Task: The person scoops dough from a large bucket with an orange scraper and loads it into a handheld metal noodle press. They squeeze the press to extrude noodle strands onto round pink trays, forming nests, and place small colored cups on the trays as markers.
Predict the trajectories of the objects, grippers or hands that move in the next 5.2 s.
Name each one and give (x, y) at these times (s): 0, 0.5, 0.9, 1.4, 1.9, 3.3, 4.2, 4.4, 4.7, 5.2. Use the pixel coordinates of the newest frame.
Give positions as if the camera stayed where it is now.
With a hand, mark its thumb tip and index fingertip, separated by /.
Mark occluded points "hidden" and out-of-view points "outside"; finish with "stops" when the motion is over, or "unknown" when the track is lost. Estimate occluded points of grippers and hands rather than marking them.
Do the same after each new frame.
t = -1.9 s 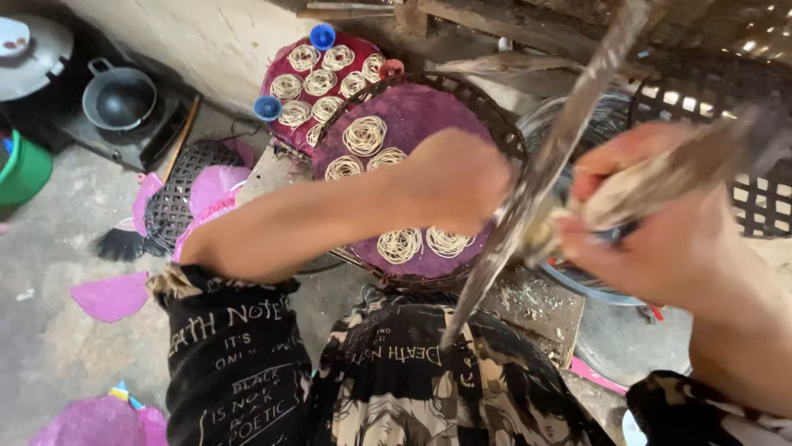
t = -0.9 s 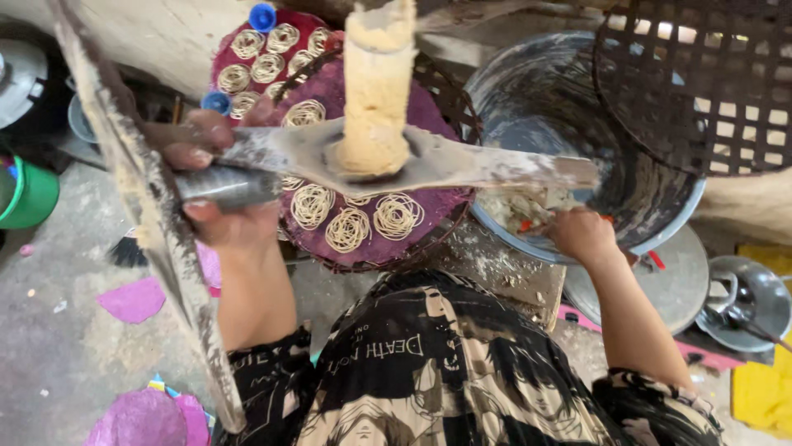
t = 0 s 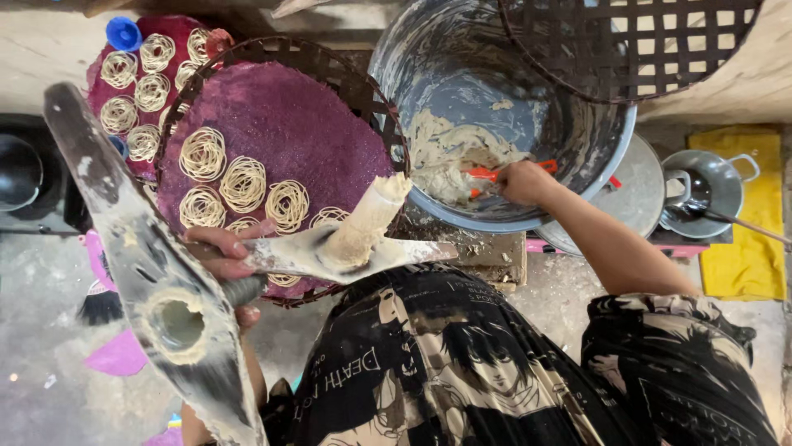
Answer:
noodle press barrel with wooden handles: (171, 310) (201, 312) (197, 307) (252, 246) (209, 307) (399, 166) (408, 148) (427, 169) (419, 160) (379, 149)
noodle press plunger with wooden handles: (353, 245) (363, 249) (351, 248) (371, 242) (354, 268) (445, 204) (450, 181) (457, 192) (454, 185) (437, 200)
long wooden dough spatula: (495, 183) (474, 177) (512, 163) (517, 148) (508, 157) (510, 165) (517, 193) (552, 226) (544, 214) (513, 170)
left hand: (266, 312)/(248, 278) (290, 311)/(270, 273) (281, 294)/(258, 261) (316, 243)/(298, 213) (291, 298)/(262, 278) (410, 178)/(404, 143) (408, 159)/(397, 134) (428, 179)/(419, 150) (414, 167)/(405, 139) (392, 152)/(388, 121)
right hand: (502, 189)/(498, 183) (476, 185)/(472, 176) (535, 170)/(527, 156) (556, 162)/(553, 147) (507, 168)/(502, 159) (561, 168)/(532, 137) (597, 169)/(609, 174) (520, 195)/(518, 200) (528, 194)/(529, 189) (555, 173)/(557, 138)

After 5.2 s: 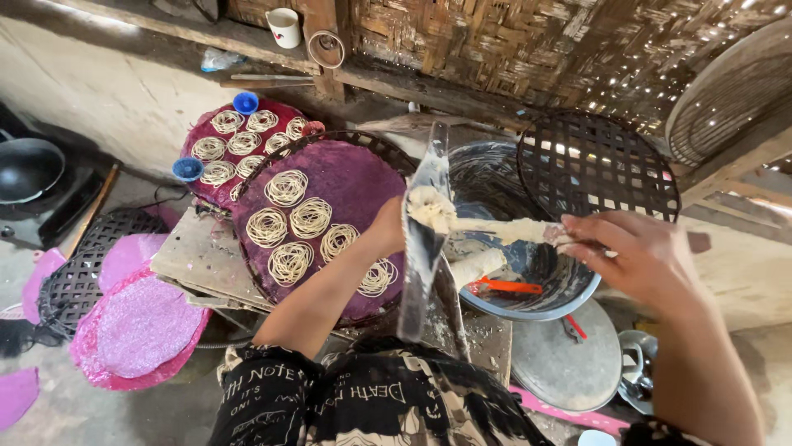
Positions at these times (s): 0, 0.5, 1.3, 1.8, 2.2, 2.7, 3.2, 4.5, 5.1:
noodle press barrel with wooden handles: (426, 223) (463, 253) (459, 226) (445, 225) (449, 226) (436, 219) (301, 187) (348, 265) (340, 247)
noodle press plunger with wooden handles: (460, 275) (480, 270) (474, 269) (470, 268) (470, 269) (462, 273) (412, 241) (414, 211) (357, 214)
long wooden dough spatula: (551, 233) (558, 236) (498, 243) (504, 255) (507, 238) (518, 231) (526, 290) (521, 283) (521, 283)
left hand: (437, 226)/(437, 206) (461, 260)/(462, 236) (460, 226)/(450, 206) (447, 225)/(440, 206) (451, 224)/(441, 205) (446, 229)/(450, 205) (352, 208)/(346, 185) (359, 271)/(357, 241) (356, 268)/(353, 241)
right hand: (573, 249)/(576, 226) (552, 242)/(550, 238) (518, 264)/(521, 250) (517, 265)/(527, 257) (516, 250)/(526, 242) (532, 247)/(534, 235) (512, 281)/(520, 275) (436, 210)/(391, 204) (380, 295)/(376, 217)

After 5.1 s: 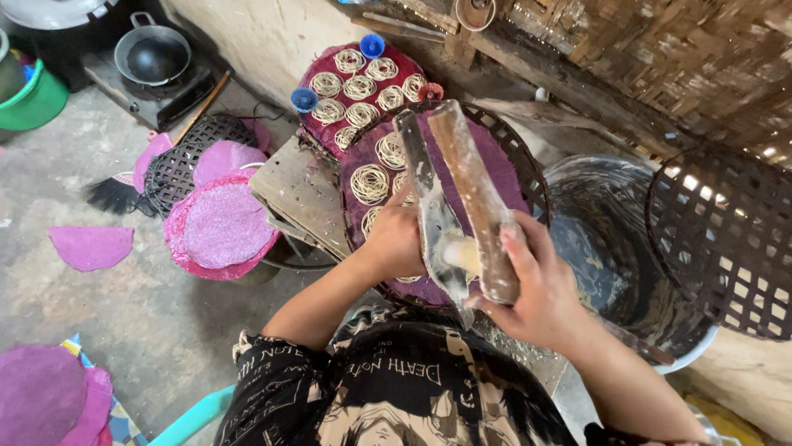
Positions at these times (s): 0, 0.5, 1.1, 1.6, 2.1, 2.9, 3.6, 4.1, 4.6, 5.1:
noodle press barrel with wooden handles: (437, 229) (372, 263) (246, 228) (366, 244) (499, 255) (501, 276) (497, 265) (502, 264) (481, 215) (479, 221)
noodle press plunger with wooden handles: (480, 211) (383, 244) (138, 199) (371, 220) (578, 248) (545, 265) (542, 260) (541, 265) (515, 204) (513, 218)
left hand: (445, 256)/(451, 228) (396, 261)/(392, 217) (280, 222)/(294, 196) (394, 238)/(403, 198) (465, 219)/(516, 138) (451, 132)/(484, 139) (438, 115)/(461, 140) (465, 130)/(482, 152) (433, 79)/(451, 98) (422, 79)/(441, 103)
right hand: (471, 297)/(507, 225) (540, 238)/(572, 187) (549, 276)/(542, 276) (573, 343)/(538, 313) (619, 370)/(539, 304) (613, 349)/(552, 315) (607, 373)/(562, 346) (589, 356)/(555, 339) (566, 281)/(528, 282) (576, 295)/(548, 301)

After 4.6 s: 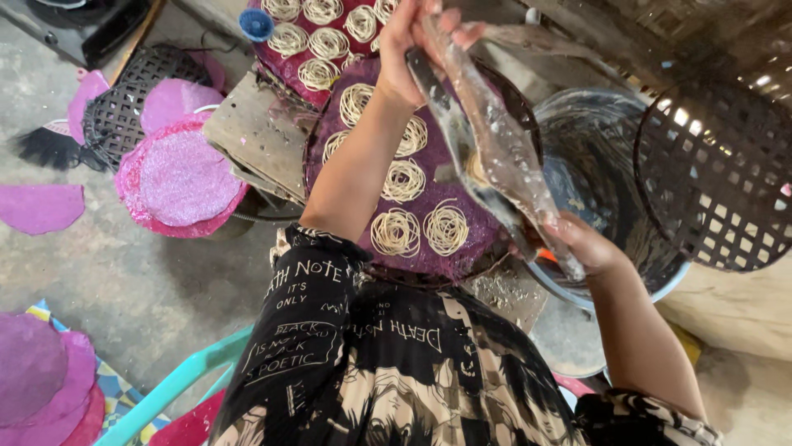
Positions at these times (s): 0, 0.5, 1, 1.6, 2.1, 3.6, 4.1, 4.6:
noodle press barrel with wooden handles: (468, 161) (465, 169) (457, 171) (475, 124) (475, 102) (470, 62) (459, 50) (454, 56)
noodle press plunger with wooden handles: (505, 149) (502, 164) (496, 170) (510, 110) (506, 89) (503, 56) (490, 51) (484, 55)
left hand: outside/(433, 19) outside/(422, 27) (388, 6)/(410, 43) outside outside outside outside outside
right hand: (555, 229)/(514, 229) (564, 243)/(534, 248) (551, 253)/(526, 252) (558, 172)/(529, 193) (556, 154)/(541, 175) (541, 110)/(525, 132) (542, 109)/(534, 127) (533, 106)/(527, 112)

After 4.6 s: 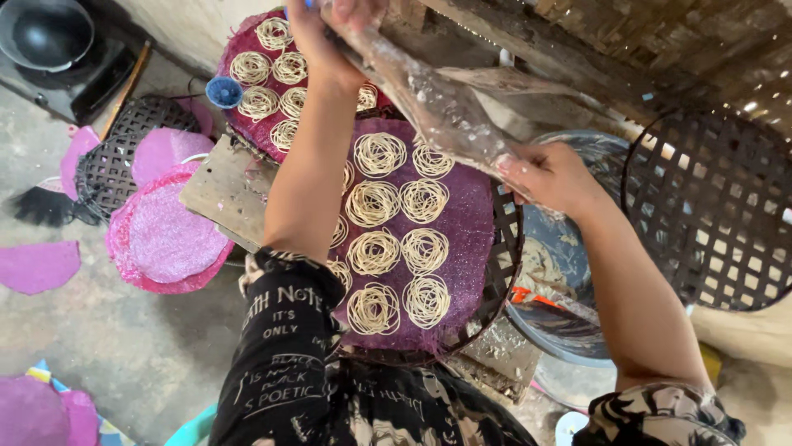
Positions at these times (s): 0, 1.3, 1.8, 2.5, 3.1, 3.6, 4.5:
noodle press barrel with wooden handles: (421, 121) (600, 232) (501, 311) (439, 379) (408, 378) (416, 397) (388, 399)
noodle press plunger with wooden handles: (452, 118) (717, 296) outside (558, 367) (526, 336) (532, 335) (509, 338)
long wooden dough spatula: (569, 306) (569, 306) (569, 306) (565, 296) (533, 295) (530, 298) (524, 295)
left hand: outside (540, 253)/(540, 232) (497, 343)/(531, 266) (494, 380)/(493, 331) (468, 383)/(473, 346) (474, 400)/(486, 367) (451, 396)/(457, 365)
right hand: (508, 164)/(503, 167) (644, 289)/(693, 281) outside (548, 303)/(559, 283) (526, 301)/(523, 295) (545, 312)/(536, 303) (544, 312)/(536, 301)

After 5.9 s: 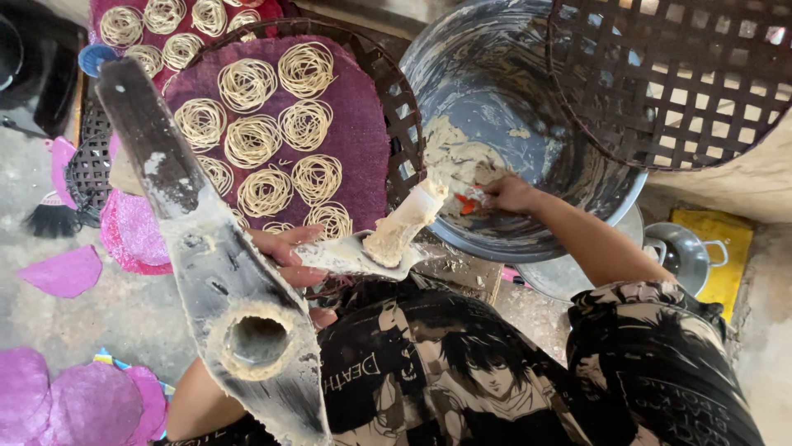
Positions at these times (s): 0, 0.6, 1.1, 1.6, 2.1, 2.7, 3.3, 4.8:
noodle press barrel with wooden handles: (245, 316) (208, 304) (428, 193) (462, 188) (416, 139) (452, 144) (425, 128) (420, 136)
noodle press plunger with wooden handles: (386, 245) (370, 258) (474, 225) (498, 218) (456, 206) (485, 213) (472, 209) (462, 212)
long wooden dough spatula: (476, 192) (524, 176) (559, 200) (679, 225) (617, 224) (550, 185) (513, 242) (540, 186)
left hand: (338, 311)/(317, 279) (300, 324)/(290, 267) (434, 221)/(431, 138) (461, 202)/(466, 149) (434, 148)/(429, 99) (457, 160)/(455, 109) (439, 151)/(432, 100) (438, 157)/(427, 103)
right hand: (481, 202)/(479, 196) (561, 199)/(550, 191) (603, 237)/(559, 223) (596, 240)/(568, 172) (701, 296)/(712, 282) (571, 212)/(594, 214) (546, 251)/(555, 236) (573, 224)/(582, 206)

